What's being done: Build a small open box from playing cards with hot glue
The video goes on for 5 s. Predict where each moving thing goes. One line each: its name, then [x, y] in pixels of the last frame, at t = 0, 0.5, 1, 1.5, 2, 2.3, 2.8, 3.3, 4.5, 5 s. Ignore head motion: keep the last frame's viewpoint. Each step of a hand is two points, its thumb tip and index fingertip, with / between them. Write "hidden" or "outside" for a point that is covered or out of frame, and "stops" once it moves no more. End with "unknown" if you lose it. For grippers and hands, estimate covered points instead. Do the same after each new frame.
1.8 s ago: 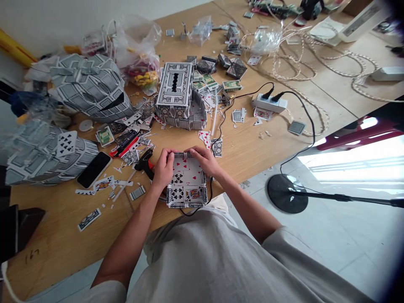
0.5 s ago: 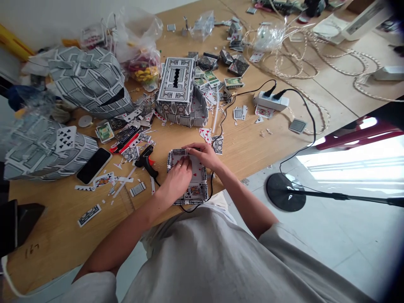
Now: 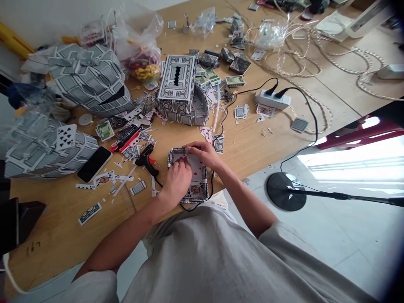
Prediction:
black and orange hot glue gun: [145, 157] [145, 157] [145, 157] [145, 157] [145, 157] [145, 157] [145, 157] [145, 157] [134, 163] [169, 158]
left hand: [184, 169]/[187, 166] [187, 169]/[191, 161] [171, 151]/[174, 143] [174, 147]/[179, 148] [175, 145]/[180, 148] [179, 148]/[180, 146] [186, 174]/[190, 171] [159, 166]/[160, 172] [146, 168]/[147, 170] [176, 163]/[166, 155]

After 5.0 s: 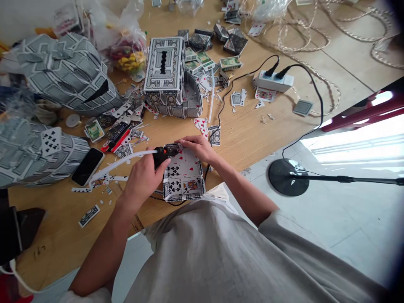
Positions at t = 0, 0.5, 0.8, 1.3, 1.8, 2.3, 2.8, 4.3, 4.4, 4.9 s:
black and orange hot glue gun: [162, 155] [170, 153] [171, 153] [171, 151] [171, 151] [171, 151] [172, 154] [174, 151] [174, 151] [173, 157]
left hand: [169, 161]/[159, 153] [175, 159]/[164, 158] [175, 157]/[164, 157] [175, 157]/[164, 155] [176, 155]/[164, 154] [176, 155]/[164, 156] [177, 160]/[164, 159] [179, 154]/[167, 152] [178, 155]/[166, 152] [177, 161]/[166, 158]

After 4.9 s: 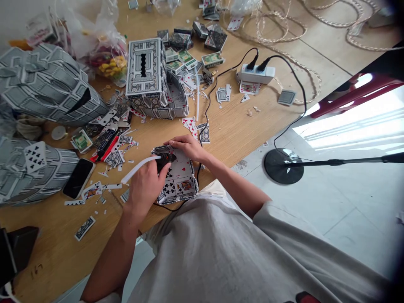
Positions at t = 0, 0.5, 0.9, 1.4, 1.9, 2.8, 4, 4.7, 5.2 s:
left hand: [168, 164]/[157, 162] [167, 159]/[158, 155] [169, 159]/[160, 157] [167, 160]/[159, 158] [162, 161]/[155, 158] [172, 160]/[167, 157] [169, 162]/[167, 158] [165, 160]/[159, 159] [173, 157]/[164, 154]
right hand: [168, 143]/[164, 147] [168, 142]/[164, 147] [169, 143]/[164, 147] [168, 142]/[164, 147] [169, 142]/[164, 147] [168, 142]/[164, 147] [168, 143]/[164, 147] [169, 142]/[164, 147] [176, 129]/[165, 147]

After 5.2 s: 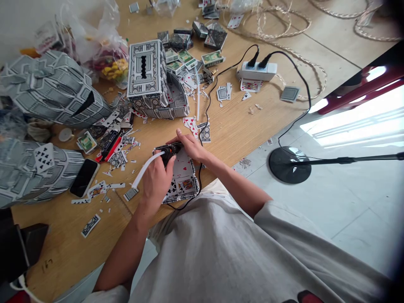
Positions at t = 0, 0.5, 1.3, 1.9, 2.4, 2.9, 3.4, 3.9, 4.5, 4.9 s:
black and orange hot glue gun: [168, 153] [174, 153] [168, 154] [167, 155] [169, 154] [152, 160] [151, 160] [125, 166] [133, 166] [134, 167]
left hand: [174, 157]/[164, 154] [177, 161]/[172, 158] [172, 159]/[164, 158] [171, 159]/[165, 157] [173, 158]/[166, 156] [158, 162]/[149, 163] [158, 161]/[151, 162] [124, 166]/[130, 174] [134, 169]/[134, 181] [168, 170]/[173, 165]
right hand: [176, 129]/[166, 146] [181, 125]/[165, 142] [179, 126]/[166, 146] [179, 126]/[164, 142] [178, 127]/[166, 146] [168, 138]/[167, 146] stops

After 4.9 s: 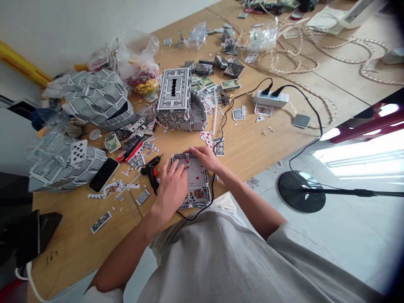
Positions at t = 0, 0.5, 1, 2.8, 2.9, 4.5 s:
small open playing-card box: [190, 180] [191, 181] [191, 181] [196, 180] stops

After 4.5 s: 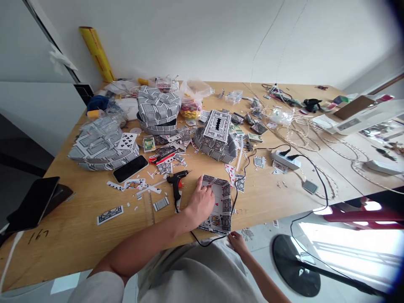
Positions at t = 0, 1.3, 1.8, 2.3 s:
left hand: [210, 198]/[209, 198] [228, 265]/[228, 268] [233, 264]/[225, 259] [243, 268]/[241, 264]
right hand: [220, 235]/[228, 241] [240, 272]/[247, 283] [230, 265]/[239, 277] [231, 267]/[231, 266]

